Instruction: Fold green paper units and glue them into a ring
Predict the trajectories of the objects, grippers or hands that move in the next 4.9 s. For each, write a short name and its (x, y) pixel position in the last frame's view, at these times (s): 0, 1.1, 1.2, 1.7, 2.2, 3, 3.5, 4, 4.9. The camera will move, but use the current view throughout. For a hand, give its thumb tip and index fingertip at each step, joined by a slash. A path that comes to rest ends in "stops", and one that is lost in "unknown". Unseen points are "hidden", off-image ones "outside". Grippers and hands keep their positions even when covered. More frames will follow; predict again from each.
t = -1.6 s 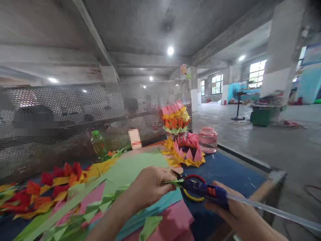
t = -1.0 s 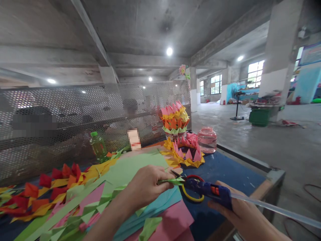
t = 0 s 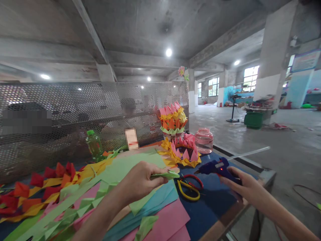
chain of folded green paper units: (95, 201) (72, 211) (75, 209) (80, 202) (89, 198) (97, 196) (94, 199) stops
folded green paper unit: (146, 226) (140, 237) (140, 233) (166, 161) (167, 165) (167, 164) (166, 164) stops
left hand: (168, 180)/(170, 182) (167, 179)/(164, 181) (167, 178)/(165, 178) (161, 173)/(164, 173) (164, 174)/(164, 174) (164, 172)/(154, 180) (164, 169)/(154, 180) stops
right hand: (220, 177)/(219, 177) (140, 225)/(150, 218) (144, 229)/(148, 226) (173, 161)/(170, 163) (178, 165)/(173, 165) (175, 164)/(171, 159) (175, 165)/(172, 165) (175, 165)/(171, 166) (174, 167)/(171, 169)

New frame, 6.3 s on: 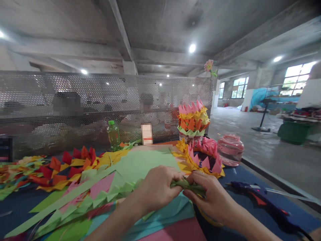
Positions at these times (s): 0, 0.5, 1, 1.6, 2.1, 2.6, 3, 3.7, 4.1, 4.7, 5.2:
chain of folded green paper units: (110, 194) (105, 198) (99, 203) (83, 219) (113, 188) (98, 224) (107, 223) (109, 221) (126, 209) (127, 208) (117, 214)
folded green paper unit: (194, 188) (194, 188) (190, 188) (184, 186) hidden hidden hidden hidden hidden hidden hidden
large light green paper sheet: (141, 163) (141, 163) (141, 163) (141, 163) (141, 163) (141, 163) (141, 163) (141, 163) (140, 171) (139, 170) (121, 170)
left hand: (180, 188)/(181, 192) (178, 189)/(181, 195) (177, 189)/(177, 193) (184, 192)/(182, 184) (138, 172)/(141, 165) (113, 174)/(112, 168) (120, 172)/(118, 168) (103, 172)/(99, 168) (118, 170)/(117, 169) (126, 155)/(126, 152) (118, 155)/(118, 146)
right hand: (186, 189)/(190, 192) (185, 192)/(188, 193) (185, 194)/(182, 187) (188, 191)/(187, 190) (170, 159)/(173, 161) (179, 168)/(189, 175) (184, 177)/(189, 185) (181, 187)/(190, 191) (185, 186)/(193, 190) (185, 189)/(193, 189) (179, 183)/(182, 186)

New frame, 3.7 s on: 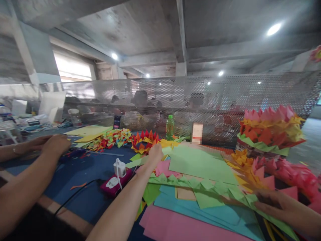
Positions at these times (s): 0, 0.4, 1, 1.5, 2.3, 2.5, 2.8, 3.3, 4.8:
chain of folded green paper units: (203, 186) (205, 186) (204, 187) (200, 184) (167, 184) stops
large light green paper sheet: (198, 163) (199, 163) (203, 161) (199, 155) (200, 154) (199, 158) (202, 164) (203, 190) hidden
small green paper square: (208, 199) (208, 199) (208, 199) (208, 199) (208, 199) (208, 199) (205, 196) hidden outside
left hand: (164, 152)/(161, 148) (175, 155)/(173, 154) (186, 145)/(185, 143) (185, 143)/(185, 136) (192, 141)/(190, 140) (192, 140)/(191, 140) (195, 147)/(194, 145) (199, 239)/(200, 223) unknown
right hand: (248, 199)/(257, 210) (250, 201)/(260, 212) (249, 204)/(262, 212) (242, 194)/(243, 200) (223, 153)/(209, 161) unknown

